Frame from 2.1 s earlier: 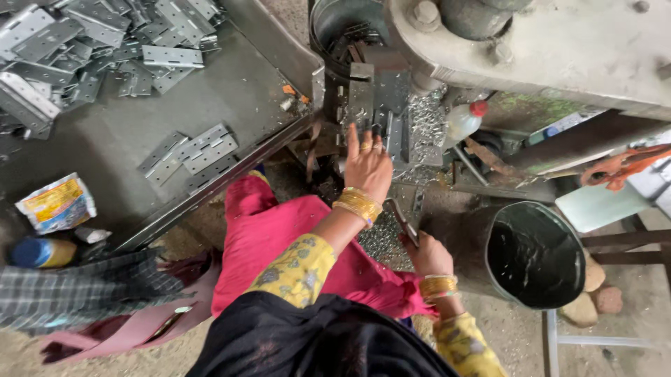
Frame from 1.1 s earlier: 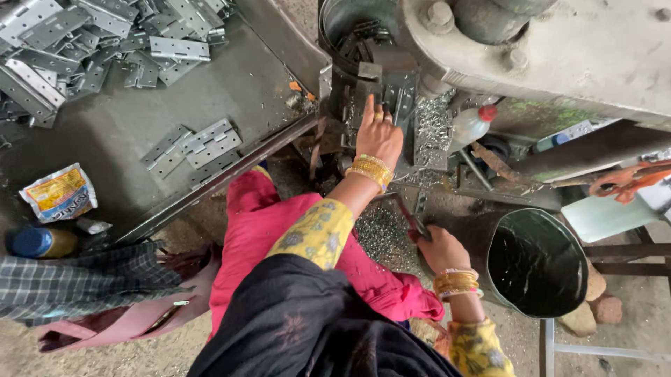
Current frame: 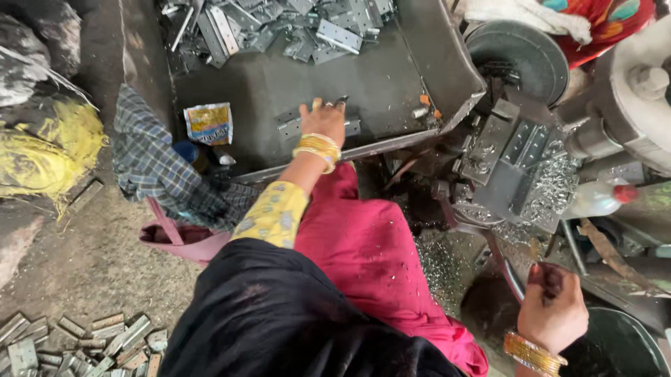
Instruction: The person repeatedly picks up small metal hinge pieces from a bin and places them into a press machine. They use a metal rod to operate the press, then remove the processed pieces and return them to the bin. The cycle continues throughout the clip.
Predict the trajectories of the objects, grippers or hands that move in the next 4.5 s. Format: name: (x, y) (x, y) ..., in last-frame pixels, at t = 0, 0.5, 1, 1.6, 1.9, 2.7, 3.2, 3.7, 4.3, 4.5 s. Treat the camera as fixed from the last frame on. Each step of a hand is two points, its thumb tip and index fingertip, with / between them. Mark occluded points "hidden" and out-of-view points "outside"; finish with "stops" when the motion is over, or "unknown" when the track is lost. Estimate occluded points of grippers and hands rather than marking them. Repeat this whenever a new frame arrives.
metal press lever rod: (507, 272) (502, 265) (501, 254) (476, 257) (469, 266) (474, 267) (505, 266) (488, 251) (474, 262) (469, 262)
steel hinge: (338, 117) (409, 113) (512, 176) (516, 164) (516, 159) (538, 136) hidden hidden hidden hidden
left hand: (338, 117)/(342, 108) (384, 130)/(387, 112) (488, 205)/(481, 201) (491, 184)/(493, 173) (487, 184)/(482, 187) (502, 169)/(503, 158) (526, 190)/(521, 183) (488, 193)/(481, 187) (492, 192)/(486, 194) (493, 194)/(487, 194)
right hand: (536, 269)/(542, 278) (521, 264)/(529, 266) (523, 273)/(533, 265) (471, 288)/(480, 290) (466, 284)/(474, 291) (461, 281)/(473, 288) (531, 256)/(540, 254) (498, 268)/(516, 261) (471, 285)/(479, 289) (461, 276)/(468, 285)

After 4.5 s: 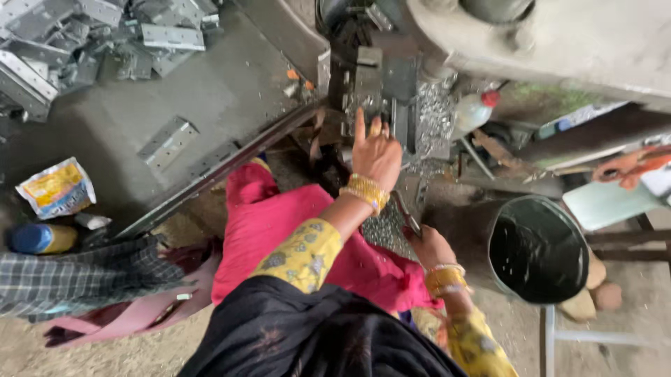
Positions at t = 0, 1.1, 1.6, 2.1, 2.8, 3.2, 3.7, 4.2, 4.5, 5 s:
metal press lever rod: (408, 216) (417, 215) (409, 233) (430, 210) (428, 201) (427, 199) (431, 208) (428, 206) (415, 209) (419, 202)
steel hinge: (389, 119) (405, 101) stops
steel hinge: (168, 143) (168, 143) (168, 143) (168, 143) (179, 168) (173, 164) (398, 145) (402, 143) (387, 142) (395, 134)
left hand: (396, 149)/(393, 151) (394, 135)/(392, 135) (404, 129)/(400, 125) (249, 139)/(251, 143) (183, 145)/(163, 139) (185, 160)/(188, 155) (418, 172)/(416, 153) (402, 167)/(402, 153) (389, 173)/(385, 160) (395, 162)/(389, 149)
right hand: (405, 232)/(415, 236) (416, 238)/(431, 240) (408, 242)/(418, 242) (453, 216)/(466, 219) (448, 209)/(462, 214) (443, 213)/(459, 211) (443, 220)/(458, 212) (436, 223)/(454, 215) (425, 222)/(440, 214) (428, 220)/(444, 214)

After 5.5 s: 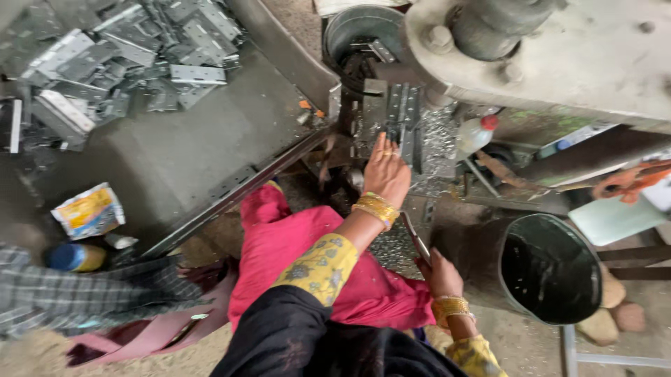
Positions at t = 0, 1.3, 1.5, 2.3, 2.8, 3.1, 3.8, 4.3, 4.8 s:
metal press lever rod: (417, 242) (413, 242) (419, 230) (440, 229) (432, 215) (431, 207) (420, 245) (434, 215) (438, 217)
steel hinge: (398, 142) (401, 118) (401, 105) hidden hidden hidden hidden hidden hidden
steel hinge: hidden hidden hidden (407, 166) (404, 171) (402, 155) (400, 149) (407, 157) (407, 157)
left hand: (395, 168)/(388, 164) (397, 150)/(394, 144) (389, 151)/(389, 143) (420, 183)/(425, 171) (401, 192)/(400, 186) (409, 174)/(405, 160) (403, 167)/(398, 153) (257, 167)/(233, 145) (250, 167)/(221, 154)
right hand: (413, 255)/(425, 254) (414, 256)/(424, 260) (419, 252)/(428, 252) (460, 212)/(469, 210) (455, 206)/(466, 206) (458, 210)/(468, 200) (416, 261)/(430, 257) (458, 213)/(468, 216) (450, 227)/(458, 221)

